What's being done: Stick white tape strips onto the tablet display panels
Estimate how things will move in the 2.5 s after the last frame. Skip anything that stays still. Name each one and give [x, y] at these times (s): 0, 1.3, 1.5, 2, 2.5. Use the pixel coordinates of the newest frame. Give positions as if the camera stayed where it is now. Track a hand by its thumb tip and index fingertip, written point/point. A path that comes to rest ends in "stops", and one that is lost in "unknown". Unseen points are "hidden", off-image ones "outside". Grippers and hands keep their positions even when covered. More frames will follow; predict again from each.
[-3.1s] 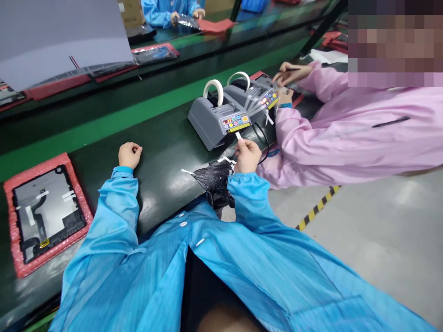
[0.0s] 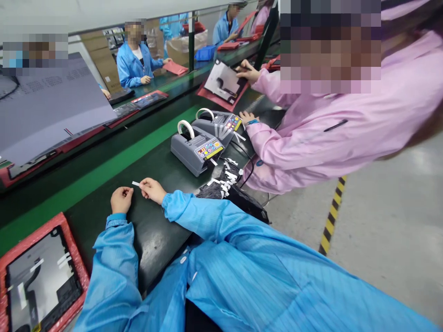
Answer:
right hand: [138, 185]/[140, 186] [138, 188]/[140, 188] [138, 188]/[140, 188] [134, 189]/[138, 188] [127, 192]/[134, 191]

